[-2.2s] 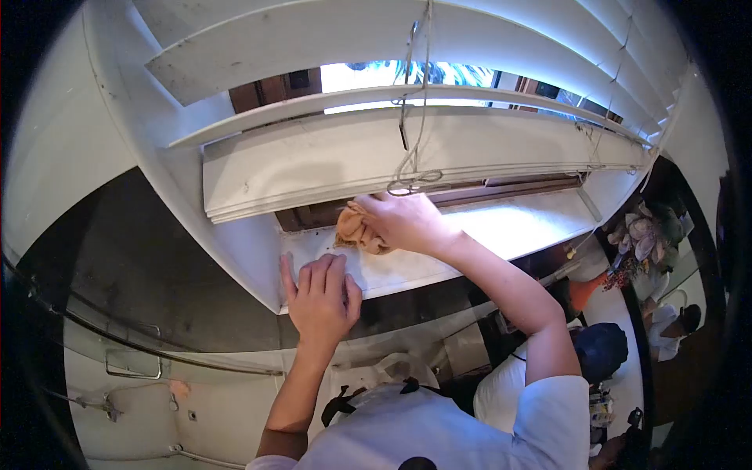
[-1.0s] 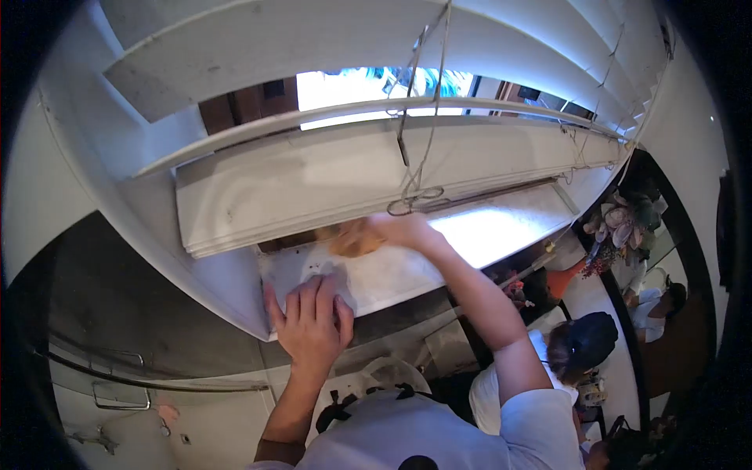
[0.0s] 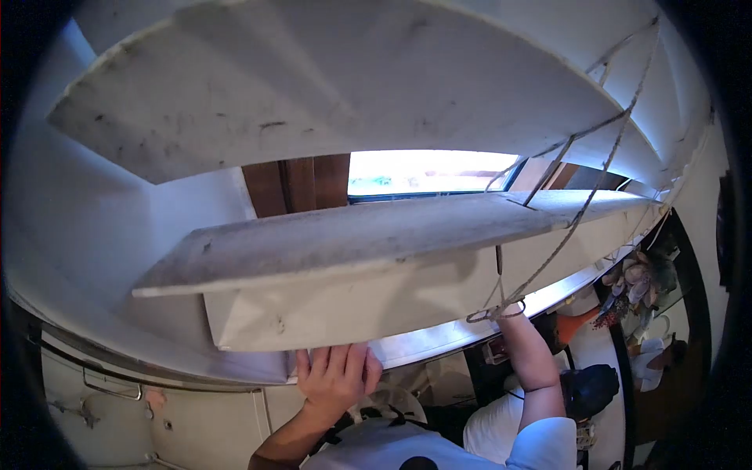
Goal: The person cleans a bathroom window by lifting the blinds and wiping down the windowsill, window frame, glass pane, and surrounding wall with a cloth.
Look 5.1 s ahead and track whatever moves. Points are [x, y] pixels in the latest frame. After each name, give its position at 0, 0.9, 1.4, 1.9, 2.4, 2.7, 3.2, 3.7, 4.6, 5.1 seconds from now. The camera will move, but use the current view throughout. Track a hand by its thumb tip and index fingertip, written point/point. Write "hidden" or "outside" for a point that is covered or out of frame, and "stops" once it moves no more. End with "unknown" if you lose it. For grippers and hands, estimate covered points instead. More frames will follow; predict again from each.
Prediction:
orange cleaning cloth: hidden hidden hidden [396, 318] [305, 374] [455, 348] [399, 307] [249, 405] [538, 282] [294, 400]
left hand: [364, 352]/[359, 336] [361, 353]/[358, 334] [363, 353]/[358, 332] [342, 415]/[352, 409] outside outside/[162, 464] [193, 441]/[182, 428] [245, 411]/[239, 413] outside [312, 456]/[306, 453]
right hand: [455, 255]/[454, 240] [462, 250]/[459, 233] [400, 277]/[390, 261] [393, 306]/[380, 294] [311, 392]/[290, 390] [489, 320]/[468, 306] [414, 316]/[404, 296] [275, 428]/[252, 421] [547, 282]/[545, 259] [308, 421]/[288, 421]

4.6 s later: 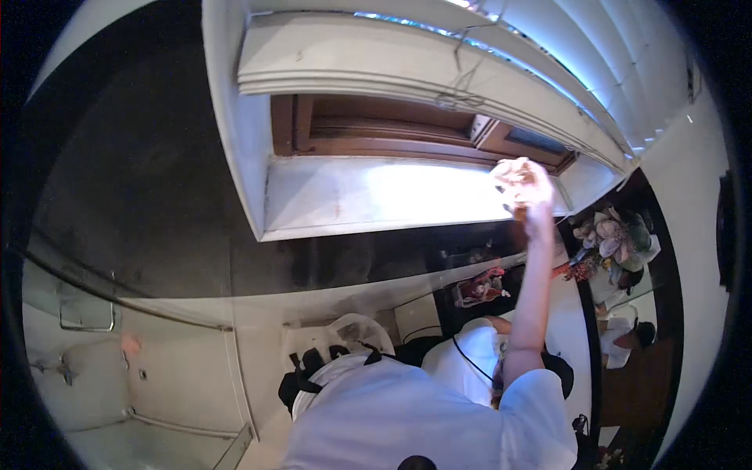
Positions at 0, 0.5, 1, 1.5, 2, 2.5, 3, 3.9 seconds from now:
orange cleaning cloth: [511, 182] [272, 242] [430, 170] [259, 277] [274, 232] [339, 194] [361, 200] [324, 210]
left hand: [291, 415]/[287, 415] [281, 386]/[275, 384] [309, 338]/[304, 331] [304, 347]/[302, 337] [283, 375]/[282, 373] [277, 384]/[277, 383] [276, 361]/[275, 359] [279, 362]/[276, 357]
right hand: [520, 182]/[518, 162] [283, 279]/[263, 261] [431, 155]/[430, 143] [258, 322]/[243, 296] [293, 245]/[273, 219] [352, 213]/[350, 179] [378, 221]/[368, 195] [319, 204]/[328, 178]

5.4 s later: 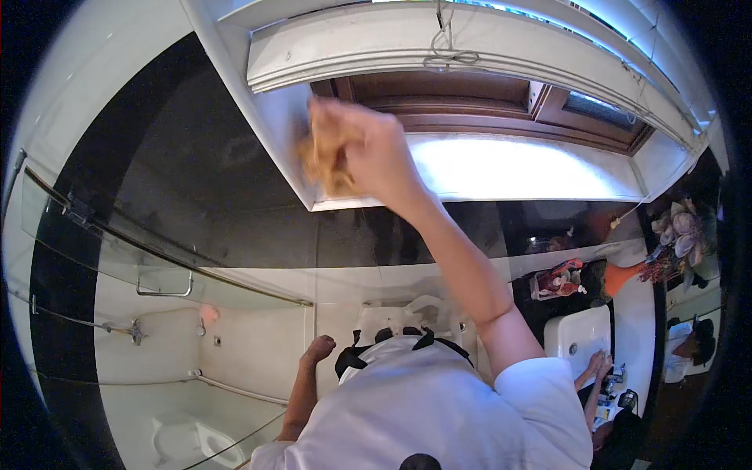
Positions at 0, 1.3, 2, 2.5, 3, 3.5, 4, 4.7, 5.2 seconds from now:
orange cleaning cloth: [325, 153] [534, 139] [575, 147] [637, 131] [667, 152] [649, 158] [655, 153] [698, 120] [695, 110]
white slatted window blinds: [476, 38] [476, 38] [476, 38] [476, 38] [476, 38] [476, 38] [540, 39] hidden hidden
left hand: [335, 345]/[333, 342] [442, 174]/[453, 153] [456, 160]/[455, 140] [449, 163]/[444, 144] [490, 167]/[495, 146] [612, 147]/[601, 115] [661, 132]/[650, 126] unknown
right hand: [332, 147]/[312, 128] [534, 163]/[536, 158] [574, 159]/[572, 150] [649, 122]/[654, 119] [667, 158]/[670, 145] [654, 174]/[655, 159] [658, 169]/[659, 158] [693, 138]/[695, 134] [688, 129]/[690, 120]

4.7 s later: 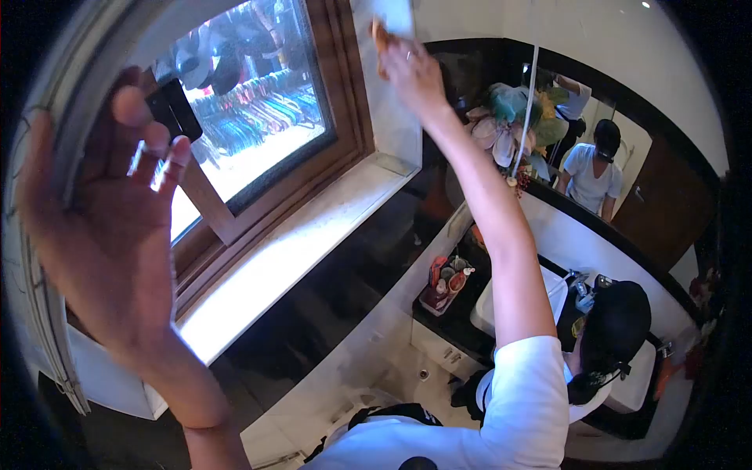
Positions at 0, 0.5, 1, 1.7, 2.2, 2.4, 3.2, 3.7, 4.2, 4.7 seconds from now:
orange cleaning cloth: [380, 41] [377, 34] [453, 55] [357, 87] [370, 68] outside outside outside [334, 18] hidden
white slatted window blinds: [71, 65] hidden hidden [112, 15] [105, 9] outside hidden hidden hidden hidden
right hand: [391, 65]/[389, 58] [386, 63]/[380, 51] [477, 35]/[468, 36] [372, 82]/[369, 65] [385, 66]/[376, 59] outside outside outside [350, 19]/outside outside

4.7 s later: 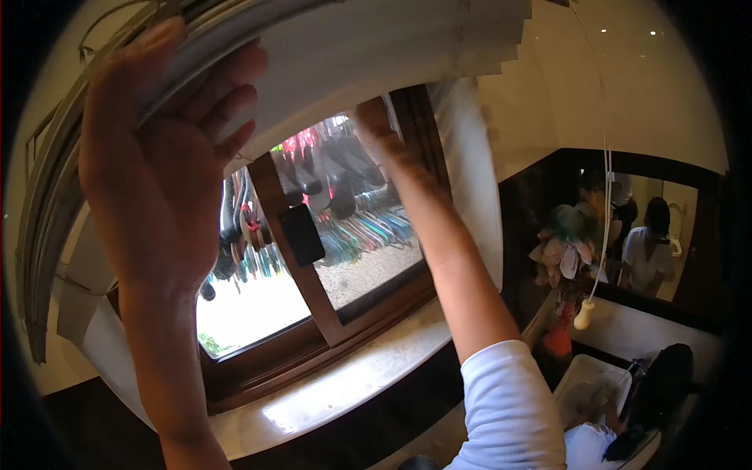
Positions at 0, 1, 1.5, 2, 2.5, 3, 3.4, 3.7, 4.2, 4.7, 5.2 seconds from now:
orange cleaning cloth: hidden hidden hidden [456, 180] [449, 208] [470, 224] [456, 217] [475, 256] [423, 197] [448, 234] [411, 301]
white slatted window blinds: [276, 53] [278, 33] [312, 29] [311, 118] [200, 193] [236, 186] [231, 193] [235, 203] [251, 213] [219, 242] [245, 261]
left hand: [134, 60]/[211, 36] [132, 53]/[204, 30] [185, 35]/[249, 23] [204, 143]/[252, 121] [229, 167]/[254, 150] [248, 208]/[269, 189] [248, 210]/[269, 197] [250, 229]/[270, 217] [265, 239]/[278, 232] [263, 241]/[280, 234] [299, 254]/[310, 247]
right hand: [346, 84]/[353, 64] [390, 65]/[400, 51] [399, 75]/[405, 60] [452, 205]/[451, 192] [448, 210]/[448, 194] [461, 239]/[456, 222] [466, 215]/[457, 199] [473, 251]/[470, 234] [437, 193]/[443, 173] [451, 227]/[447, 216] [415, 300]/[415, 295]

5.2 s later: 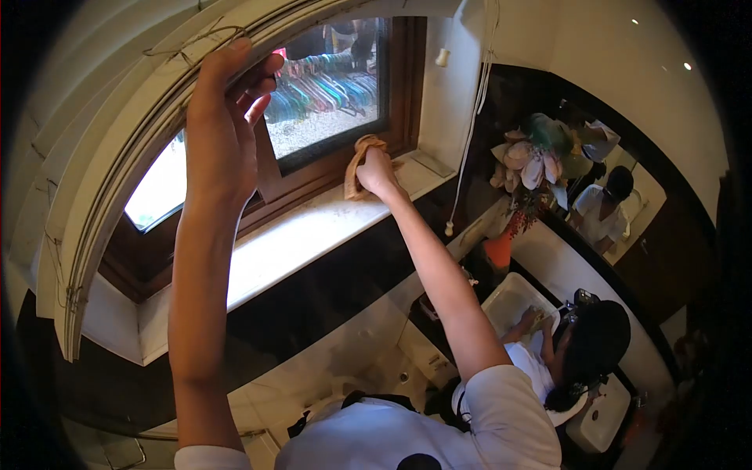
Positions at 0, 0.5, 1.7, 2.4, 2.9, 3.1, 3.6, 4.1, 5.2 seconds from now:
orange cleaning cloth: [360, 162] [384, 159] [409, 165] [387, 164] [268, 287] [342, 205] hidden hidden [289, 219]
white slatted window blinds: [165, 65] [182, 95] [204, 130] [213, 127] [206, 152] [182, 159] [184, 180] [147, 205] [143, 181]
left hand: [235, 50]/[252, 49] [242, 88]/[259, 86] [237, 162]/[248, 152] [237, 165]/[255, 156] [257, 167]/[274, 158] [236, 172]/[254, 165] [253, 165]/[270, 162] [255, 171]/[275, 164] [218, 178]/[250, 166]
right hand: [365, 162]/[365, 157] [355, 168]/[359, 162] [412, 163]/[412, 153] [396, 152]/[397, 143] [248, 254]/[242, 245] [352, 196]/[341, 173] [234, 304]/[232, 299] [276, 233]/[285, 219] [285, 210]/[279, 201]

